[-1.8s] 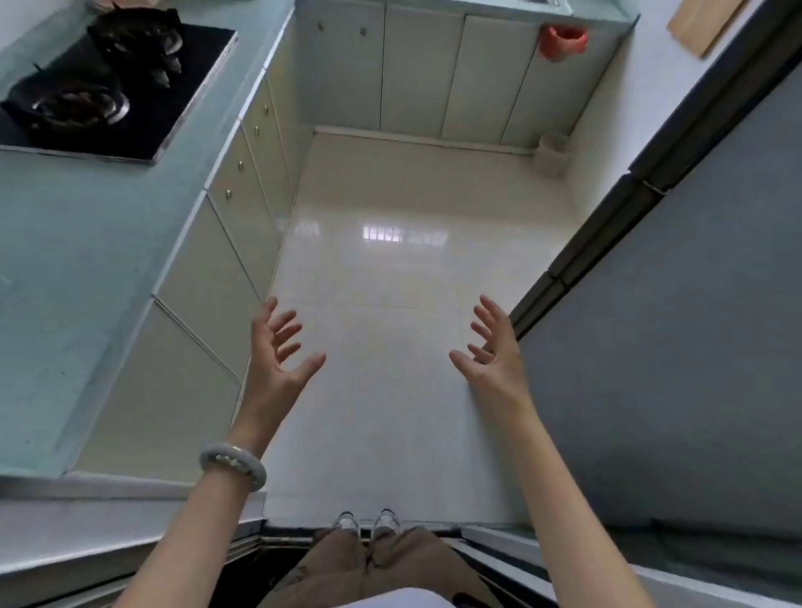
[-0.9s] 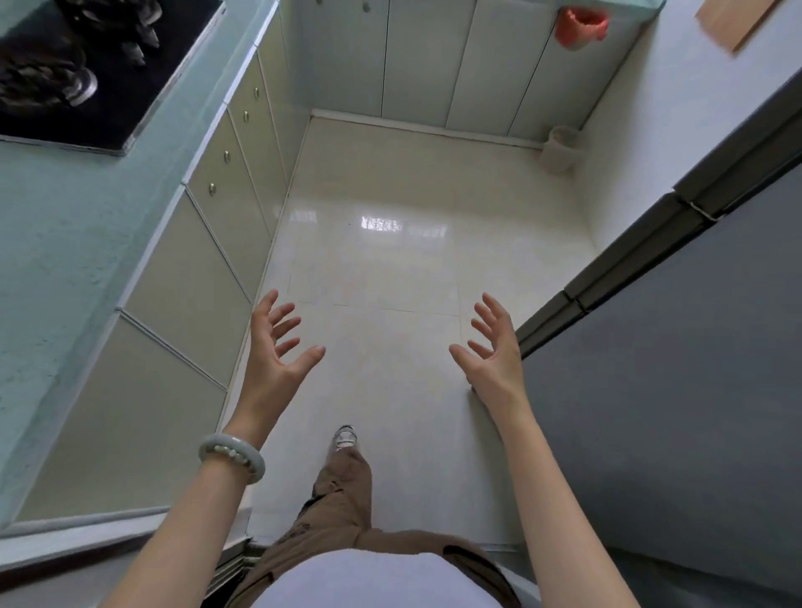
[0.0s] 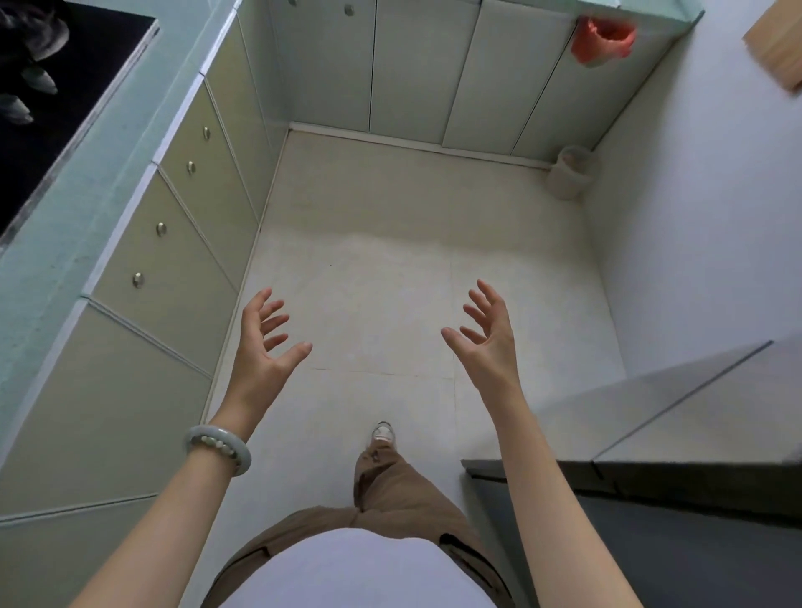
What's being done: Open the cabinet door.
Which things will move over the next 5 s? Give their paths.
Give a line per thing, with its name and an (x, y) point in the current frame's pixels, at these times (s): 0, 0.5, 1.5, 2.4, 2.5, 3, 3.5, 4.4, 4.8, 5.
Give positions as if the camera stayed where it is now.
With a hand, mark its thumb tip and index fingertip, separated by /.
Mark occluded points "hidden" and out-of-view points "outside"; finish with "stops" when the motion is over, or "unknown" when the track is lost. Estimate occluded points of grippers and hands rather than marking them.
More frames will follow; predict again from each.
left hand: (309, 342)/(274, 288) (364, 218)/(334, 177) (340, 75)/(308, 53) (306, 101)/(268, 103) (303, 95)/(262, 109) (240, 128)/(188, 130) (246, 172)/(205, 180) (257, 253)/(231, 257) (215, 220)/(185, 212) (196, 204)/(163, 188)
right hand: (443, 328)/(477, 279) (466, 212)/(488, 175) (411, 53)/(415, 26) (307, 55)/(272, 29) (299, 59)/(263, 33) (253, 80)/(220, 51) (250, 119)/(220, 94) (261, 208)/(241, 187) (228, 192)/(201, 169) (205, 185)/(176, 158)

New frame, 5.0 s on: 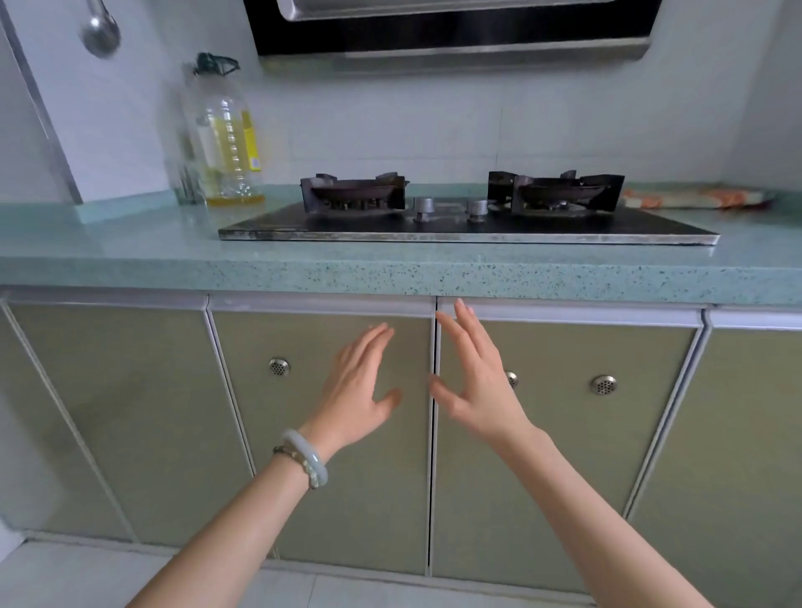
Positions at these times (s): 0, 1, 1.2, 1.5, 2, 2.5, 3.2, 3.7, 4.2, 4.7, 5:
olive cabinet door with two round vents: (336, 439) (326, 471) (301, 501) (217, 550) (167, 551) (147, 542) (192, 494) stops
olive cabinet door with two round vents: (548, 449) (548, 449) (548, 449) (548, 449) (548, 449) (548, 449) (548, 449) (548, 449) (540, 460) (585, 515) (657, 555)
left hand: (401, 385)/(389, 326) (358, 371)/(379, 342) (288, 411)/(323, 379) (98, 562)/(115, 516) outside (23, 595)/outside (351, 494)/(289, 443) (463, 430)/(420, 382) (459, 452)/(447, 440) outside outside
right hand: (433, 379)/(439, 313) (414, 402)/(401, 329) (373, 467)/(342, 377) (195, 573)/(126, 464) outside outside (381, 431)/(348, 384) (450, 382)/(425, 353) (448, 412)/(453, 402) (594, 557)/(585, 548) outside

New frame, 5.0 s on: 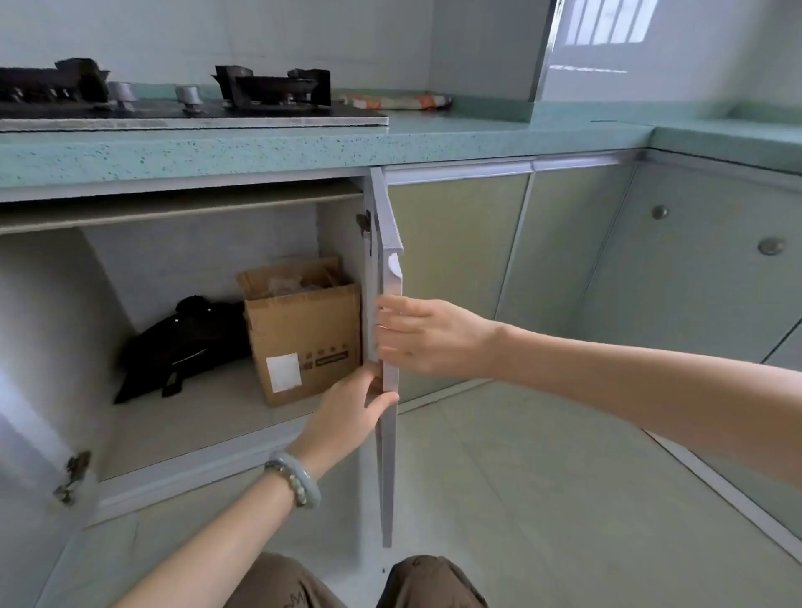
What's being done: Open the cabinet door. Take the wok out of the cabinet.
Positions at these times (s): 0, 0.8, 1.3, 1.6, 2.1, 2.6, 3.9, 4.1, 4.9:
olive cabinet door with two round vents: (385, 351) (447, 324) (480, 391) stops
black wok with long handle: (186, 338) (186, 338) (186, 338) (186, 338) (186, 338) (186, 338) (168, 359) (169, 365) (166, 354)
left hand: (399, 393)/(389, 387) (503, 360)/(490, 356) (344, 377)/(339, 368) (168, 391)/(170, 386) (108, 386)/(120, 396) (152, 377)/(160, 384) (173, 382)/(179, 383) (178, 395)/(186, 395) (210, 409)/(214, 408)
right hand: (399, 330)/(406, 340) (537, 322)/(528, 317) (387, 324)/(389, 322) (255, 361)/(254, 340) (187, 374)/(196, 361) (164, 384)/(173, 385) (155, 399)/(159, 398) (169, 421)/(177, 413) (205, 449)/(208, 446)

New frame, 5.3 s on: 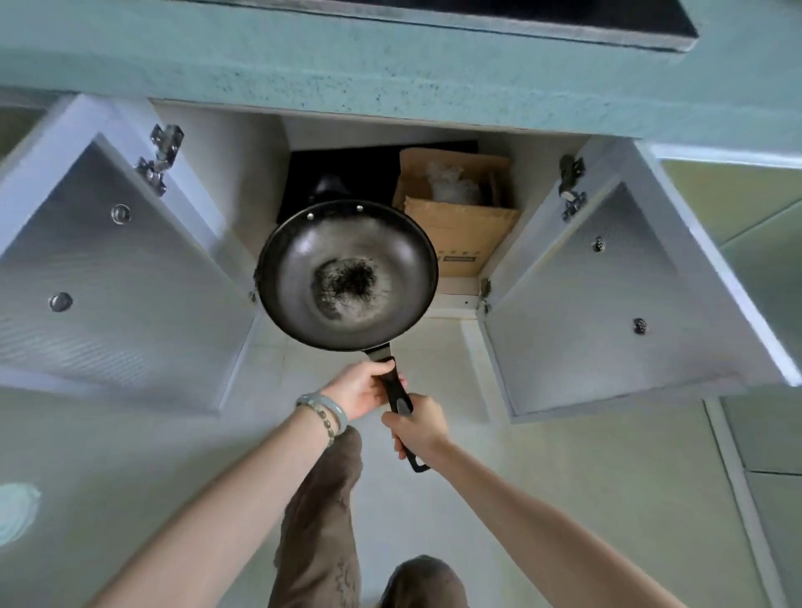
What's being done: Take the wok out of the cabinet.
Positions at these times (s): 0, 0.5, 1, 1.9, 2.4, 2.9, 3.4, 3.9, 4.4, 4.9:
black wok with long handle: (347, 276) (302, 357) (177, 399) outside outside outside outside outside outside outside
left hand: (396, 368)/(399, 371) (469, 556)/(482, 543) outside unknown
right hand: (391, 423)/(396, 424) outside outside unknown

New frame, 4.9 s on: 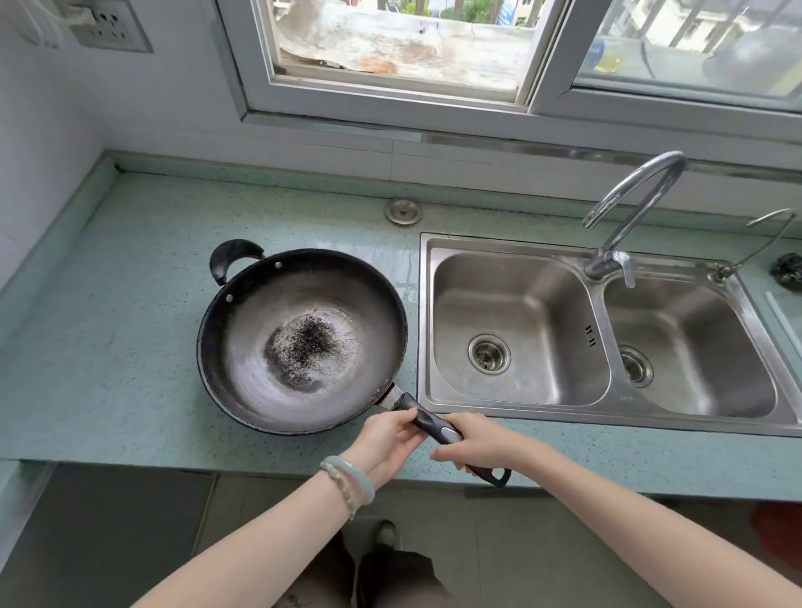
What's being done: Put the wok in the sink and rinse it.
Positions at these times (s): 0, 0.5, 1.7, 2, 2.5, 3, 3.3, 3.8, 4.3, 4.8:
black wok with long handle: (302, 341) (304, 341) (295, 339) (298, 339) (303, 335) (409, 328) (490, 341) (521, 326) (520, 321) (508, 321)
left hand: (418, 417)/(427, 414) (336, 418)/(347, 423) (232, 255)/(218, 260) (233, 257)/(230, 262) (234, 252)/(236, 252) (319, 232)/(320, 233) (383, 255)/(384, 257) (421, 250)/(412, 248) (447, 258)/(435, 254) (450, 258)/(434, 251)
right hand: (433, 454)/(440, 447) (441, 397)/(437, 395) (411, 442)/(445, 409) (425, 435)/(440, 410) (443, 429)/(445, 407) (565, 423)/(565, 401) (656, 425)/(648, 405) (666, 408)/(661, 393) (647, 402)/(636, 388) (611, 402)/(610, 390)

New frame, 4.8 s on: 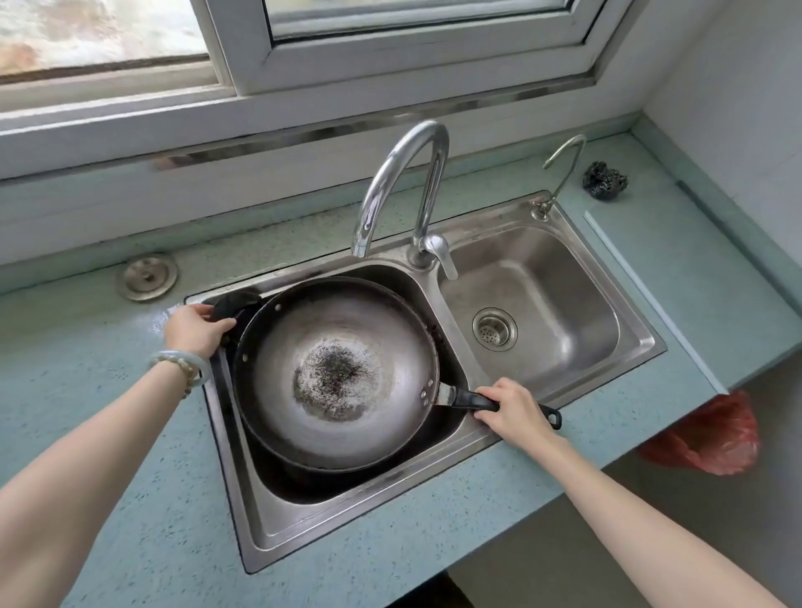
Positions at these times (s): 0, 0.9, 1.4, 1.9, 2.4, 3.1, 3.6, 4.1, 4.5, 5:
left hand: (237, 320)/(215, 313) (233, 324)/(219, 317) (234, 331)/(211, 311) (243, 338)/(221, 317) (240, 338)/(222, 320) (240, 340)/(230, 328) (239, 338)/(232, 333) (239, 338)/(221, 320) (239, 339)/(225, 324) (233, 336)/(216, 309)
right hand: (475, 414)/(472, 398) (477, 406)/(478, 389) (456, 296)/(461, 294) (449, 272)/(442, 281) (448, 267)/(443, 278) (447, 279)/(441, 283) (442, 259)/(438, 270) (439, 252)/(440, 267) (462, 266)/(460, 273) (345, 291)/(345, 286)

